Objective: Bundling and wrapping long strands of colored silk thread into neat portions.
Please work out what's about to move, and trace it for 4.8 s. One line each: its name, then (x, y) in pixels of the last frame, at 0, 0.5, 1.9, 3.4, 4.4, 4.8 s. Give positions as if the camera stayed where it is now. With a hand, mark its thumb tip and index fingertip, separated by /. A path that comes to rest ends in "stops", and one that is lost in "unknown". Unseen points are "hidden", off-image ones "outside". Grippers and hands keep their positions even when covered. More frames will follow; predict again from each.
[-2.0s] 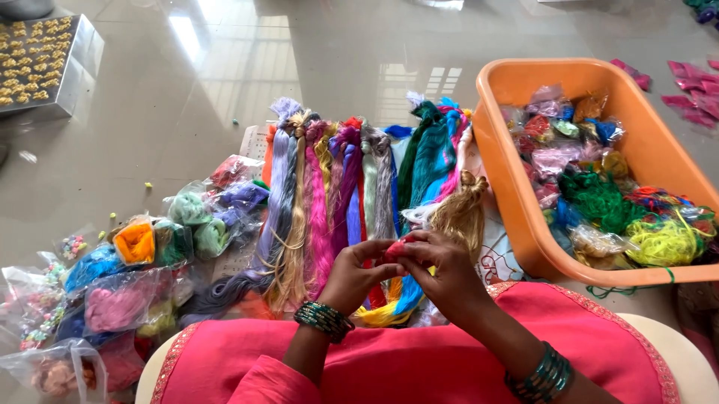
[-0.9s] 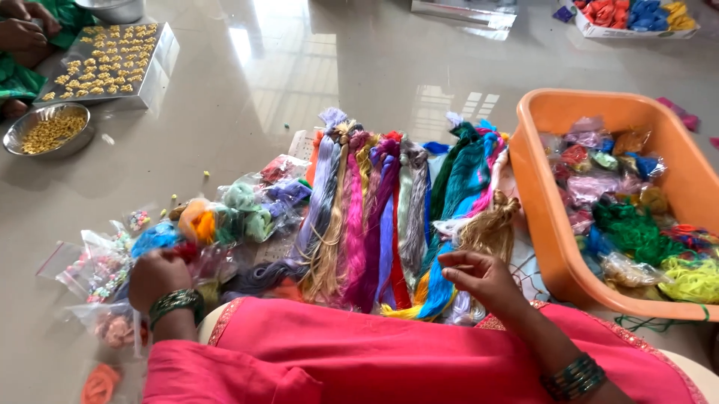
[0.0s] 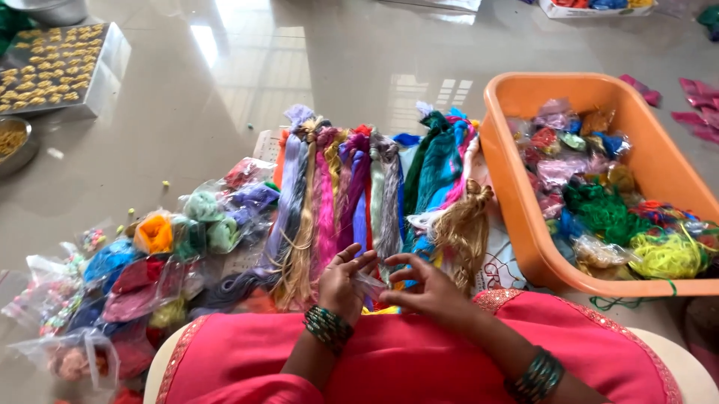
small empty clear plastic bag: (368, 285) (393, 255) hidden hidden hidden (338, 331)
golden silk thread skein: (463, 227) (463, 227) (460, 231) (462, 269) (481, 276) (488, 272)
left hand: (354, 258)/(355, 246) (386, 257)/(389, 247) (367, 265)/(376, 258) (335, 252)/(335, 236) (412, 311)/(388, 244) (479, 311)/(482, 314)
right hand: (391, 290)/(385, 262) (413, 262)/(409, 265) (467, 191)/(482, 189) (504, 245)/(483, 222) (539, 291)/(535, 260) (517, 298)/(505, 261)

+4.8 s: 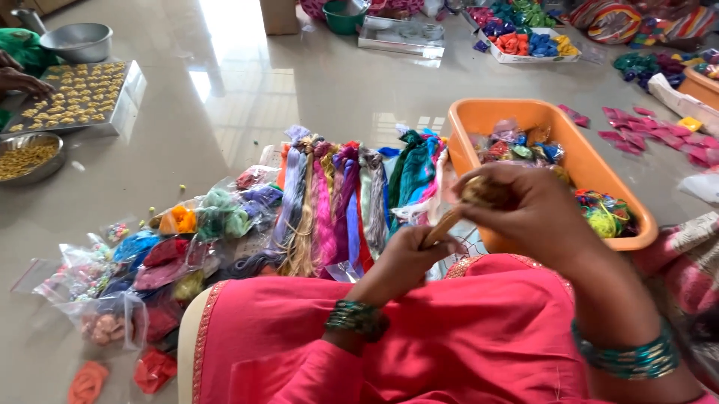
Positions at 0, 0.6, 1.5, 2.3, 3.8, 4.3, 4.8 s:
golden silk thread skein: (452, 215) (472, 232) (374, 276) (389, 227) (371, 239) (374, 240) (368, 244)
left hand: (448, 249)/(451, 254) (369, 271)/(365, 291) (329, 225)/(344, 228) (373, 221)/(396, 245) (380, 245)/(384, 249) (379, 250)/(380, 258) (370, 253)/(368, 258)
right hand: (465, 211)/(458, 193) (581, 199)/(569, 186) (430, 343)/(413, 325) (416, 209)/(410, 210) (388, 243)/(390, 236) (396, 234)/(394, 225) (390, 242)/(384, 235)

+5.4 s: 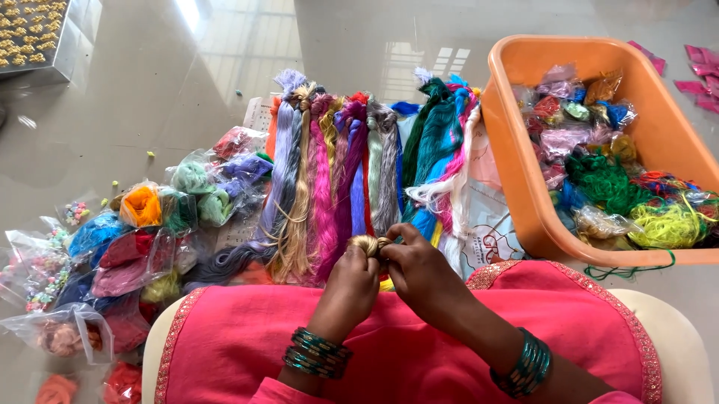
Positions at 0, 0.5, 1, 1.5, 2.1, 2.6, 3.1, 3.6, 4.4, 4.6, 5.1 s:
golden silk thread skein: (370, 245) (372, 244) (376, 243) (369, 242) (362, 246) (371, 240) (375, 242) (374, 243) (377, 237) (380, 238) (386, 241)
left hand: (374, 255)/(372, 249) (375, 257)/(375, 250) (382, 260)/(379, 248) (377, 256)/(372, 248) (363, 264)/(359, 273) (363, 265)/(367, 258) (381, 259)/(379, 266) (381, 264)/(384, 266) (380, 248)/(388, 254) (379, 247)/(382, 257) (376, 252)/(378, 253)
right hand: (388, 260)/(382, 258) (385, 265)/(384, 261) (386, 249)/(385, 254) (384, 256)/(385, 247) (370, 260)/(369, 231) (376, 252)/(376, 234) (384, 258)/(383, 257) (379, 260)/(373, 253) (381, 249)/(379, 240) (390, 246)/(382, 246) (410, 234)/(403, 245)

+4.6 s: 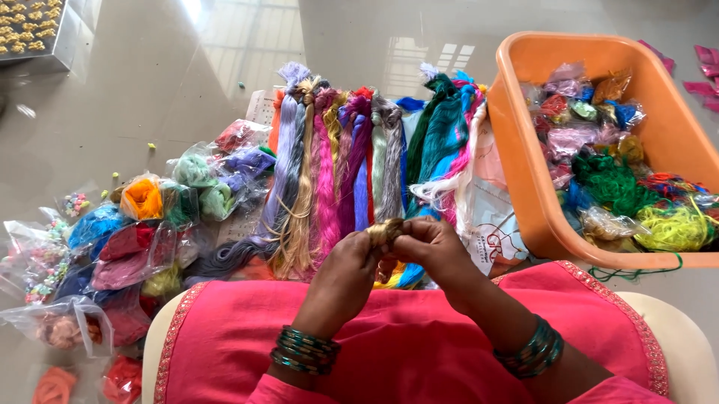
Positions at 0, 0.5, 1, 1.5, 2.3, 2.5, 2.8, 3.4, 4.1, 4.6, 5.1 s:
left hand: (384, 242)/(387, 253) (381, 247)/(382, 249) (391, 248)/(404, 244) (382, 245)/(395, 252) (378, 241)/(395, 237) (383, 241)/(394, 243) (386, 242)/(394, 236) (390, 241)/(396, 231) (373, 239)/(381, 232) (378, 239)/(385, 227) (380, 247)/(382, 233)
right hand: (394, 242)/(387, 242) (415, 230)/(407, 241) (419, 224)/(412, 237) (421, 219)/(414, 220) (420, 217)/(409, 218) (423, 215)/(413, 217) (424, 214)/(418, 222) (420, 217)/(414, 221) (411, 220)/(400, 222) (417, 213)/(406, 217) (415, 214)/(401, 214)

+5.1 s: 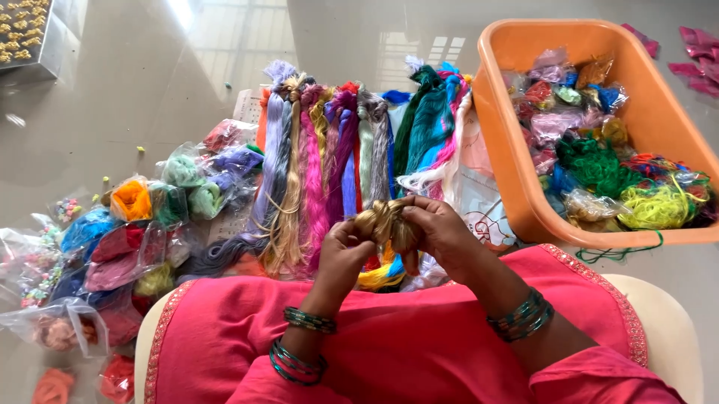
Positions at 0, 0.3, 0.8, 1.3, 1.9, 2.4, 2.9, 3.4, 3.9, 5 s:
golden silk thread skein: (386, 224) (384, 224) (374, 228) (398, 221) (444, 239) (442, 233) (452, 198) (450, 199) (366, 247) (370, 219)
left hand: (374, 243)/(375, 228) (377, 237)/(377, 225) (354, 226)/(358, 219) (318, 237)/(321, 229) (442, 245)/(440, 223) (411, 272)/(394, 211) (406, 234)/(414, 232) (350, 259)/(354, 278) (275, 201)/(292, 195) (372, 215)/(394, 223)
right hand: (405, 209)/(392, 209) (403, 211)/(391, 213) (409, 226)/(402, 230) (472, 207)/(468, 214) (457, 248)/(451, 240) (481, 221)/(464, 197) (510, 205)/(506, 170) (561, 149)/(569, 129) (457, 285)/(453, 274) (399, 226)/(384, 212)

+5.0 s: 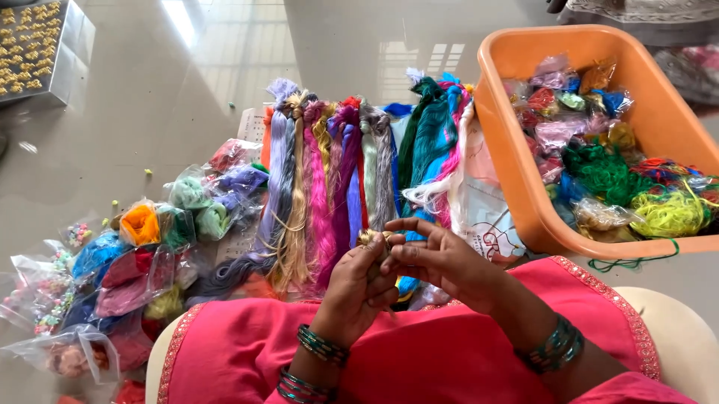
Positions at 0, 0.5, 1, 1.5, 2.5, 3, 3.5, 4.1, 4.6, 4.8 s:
golden silk thread skein: (374, 240) (389, 246) (390, 250) (373, 248) (384, 243) (387, 244) (387, 261) (391, 250) (388, 253) (396, 257)
left hand: (375, 236)/(398, 244) (396, 252)/(403, 254) (398, 260)/(412, 255) (381, 258)/(386, 254) (388, 252)/(363, 239) (385, 252)/(382, 251) (387, 274)/(386, 280) (387, 262)/(388, 261) (386, 262)/(385, 243) (383, 263)/(384, 251)
right hand: (404, 247)/(387, 231) (411, 249)/(413, 235) (414, 248)/(412, 232) (400, 259)/(394, 259) (394, 269)/(394, 246) (396, 262)/(392, 235) (390, 279)/(386, 268) (397, 259)/(394, 253) (410, 249)/(403, 259) (414, 240)/(409, 255)

